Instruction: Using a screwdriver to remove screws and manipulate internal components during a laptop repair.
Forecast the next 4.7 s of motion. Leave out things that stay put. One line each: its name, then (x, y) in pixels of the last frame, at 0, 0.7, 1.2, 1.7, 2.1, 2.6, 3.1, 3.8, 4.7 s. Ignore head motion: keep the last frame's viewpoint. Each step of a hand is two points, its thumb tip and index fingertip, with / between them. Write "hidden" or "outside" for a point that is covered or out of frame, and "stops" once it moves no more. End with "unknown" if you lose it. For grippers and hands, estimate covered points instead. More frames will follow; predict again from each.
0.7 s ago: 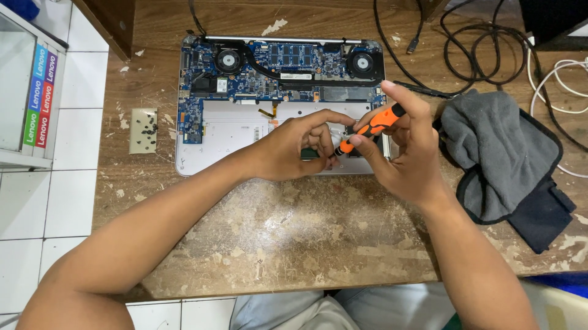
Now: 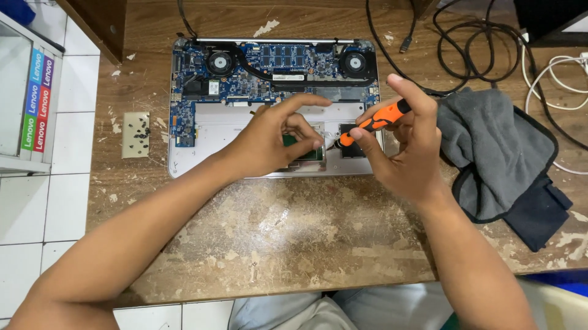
orange and black screwdriver: (373, 124) (356, 125) (358, 122) (357, 124) (357, 123) (357, 124) (348, 134) (312, 149) (297, 147)
left hand: (315, 146)/(331, 103) (273, 112)/(308, 88) (267, 114)/(307, 89) (289, 113)/(291, 112) (288, 116)/(290, 119) (286, 114)/(290, 115) (300, 135)/(295, 137) (301, 138)/(295, 139) (301, 152)/(302, 121)
right hand: (353, 126)/(394, 74) (342, 133)/(369, 92) (344, 132)/(370, 88) (343, 135)/(368, 91) (342, 134)/(366, 91) (343, 135)/(368, 90) (333, 153)/(363, 105) (305, 161)/(323, 124) (305, 171)/(290, 133)

